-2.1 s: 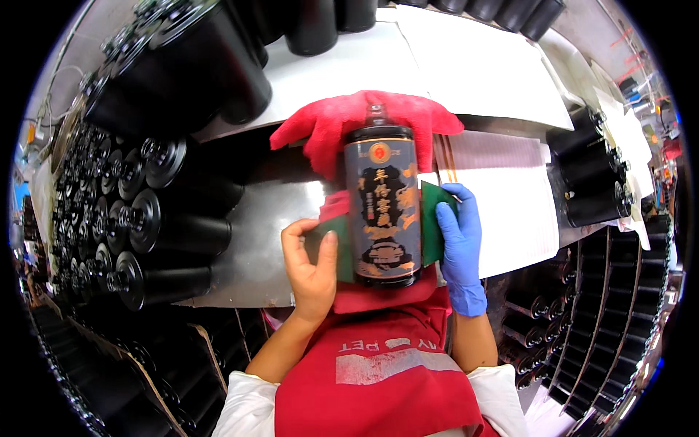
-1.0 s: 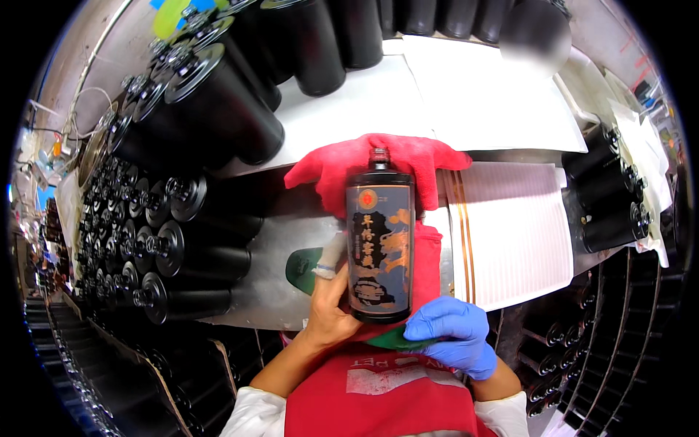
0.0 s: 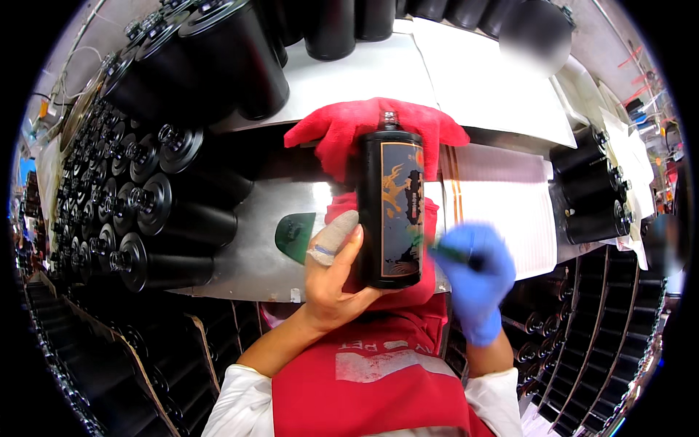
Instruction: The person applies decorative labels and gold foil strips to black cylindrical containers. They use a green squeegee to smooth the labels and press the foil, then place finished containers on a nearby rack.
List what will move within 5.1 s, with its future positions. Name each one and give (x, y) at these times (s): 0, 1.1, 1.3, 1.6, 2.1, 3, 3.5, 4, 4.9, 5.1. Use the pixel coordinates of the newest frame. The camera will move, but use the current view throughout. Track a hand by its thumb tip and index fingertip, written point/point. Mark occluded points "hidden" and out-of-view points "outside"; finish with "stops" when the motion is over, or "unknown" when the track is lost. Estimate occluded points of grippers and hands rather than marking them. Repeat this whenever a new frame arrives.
black bottle with decorative label: (391, 208) (396, 211) (399, 209) (394, 209) (396, 209) (400, 208) (383, 192) (392, 192) stops
green squeegee: (446, 252) (372, 318) (394, 148) (396, 310) (449, 310) (516, 305) (553, 278) (599, 235) (545, 196) (544, 195)
gold foil strip: (457, 197) (457, 197) (457, 197) (457, 197) (457, 197) (478, 212) (330, 259) (348, 152) (435, 118) (435, 119)
left hand: (389, 276)/(362, 229) (379, 289)/(349, 264) (386, 290)/(353, 258) (392, 286)/(352, 216) (396, 278)/(368, 212) (389, 269)/(379, 215) (407, 299)/(409, 219) (400, 225)/(401, 223) (373, 152)/(369, 146) (374, 152)/(369, 149)
right hand: (426, 260)/(437, 244) (401, 313)/(383, 304) (402, 179)/(400, 155) (430, 313)/(425, 299) (467, 278)/(461, 288) (531, 255)/(512, 262) (538, 310)/(548, 297) (581, 185)/(586, 185) (524, 154)/(527, 159) (524, 153)/(526, 158)

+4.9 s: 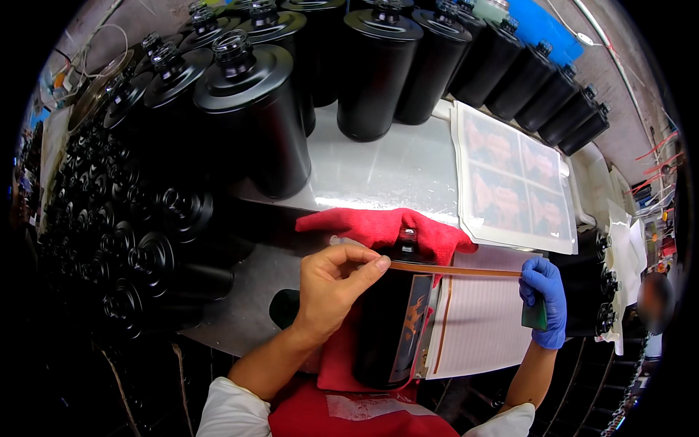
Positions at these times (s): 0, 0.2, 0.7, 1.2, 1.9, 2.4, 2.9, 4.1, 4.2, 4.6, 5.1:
black bottle with decorative label: (393, 317) (393, 317) (393, 317) (396, 319) (373, 314) (376, 313) (379, 311) (373, 313) (372, 314) (387, 315) (386, 315)
green squeegee: (534, 314) (533, 312) (531, 310) (523, 305) (499, 315) (491, 317) (497, 329) (462, 325) (460, 325) (451, 346) (448, 345)
gold foil strip: (454, 271) (453, 270) (451, 270) (441, 268) (403, 265) (396, 267) (395, 270) (381, 267) (379, 268) (387, 268) (395, 269)
left hand: (383, 265)/(380, 260) (383, 264)/(379, 261) (378, 257)/(369, 248) (380, 256)/(365, 249) (366, 392)/(349, 324) (383, 385)/(389, 345) (392, 382)/(408, 351) (390, 391)/(395, 341) (387, 396)/(388, 340) (362, 286)/(335, 226) (405, 260)/(371, 204)
right hand: (526, 272)/(527, 275) (526, 270)/(526, 273) (523, 270)/(524, 274) (513, 265)/(513, 271) (480, 272)/(480, 278) (465, 276)/(465, 280) (464, 280)/(462, 283) (430, 272)/(427, 275) (430, 269)/(428, 273) (426, 294)/(425, 296) (422, 294)/(424, 298)

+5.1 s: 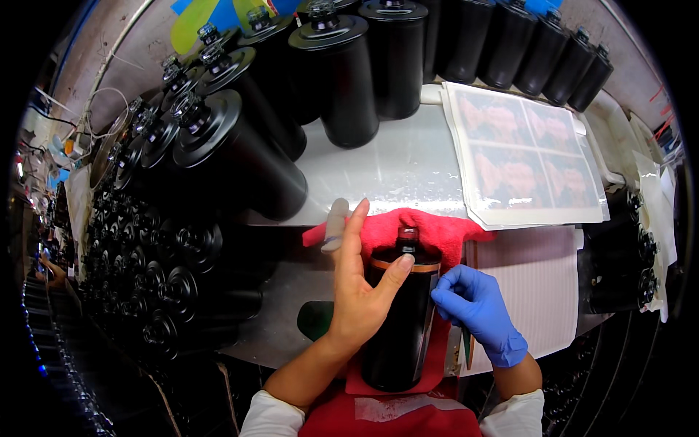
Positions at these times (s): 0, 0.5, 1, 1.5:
green squeegee: (467, 343) (485, 321) (459, 277) (466, 274)
gold foil strip: (415, 268) (419, 266) (403, 259) (409, 254)
left hand: (407, 261)/(368, 209) (403, 260)/(366, 203) (446, 389)/(434, 347) (394, 393)/(357, 314)
right hand: (434, 292)/(438, 296) (482, 266)/(470, 276) (465, 269)/(476, 231) (467, 262)/(480, 237)

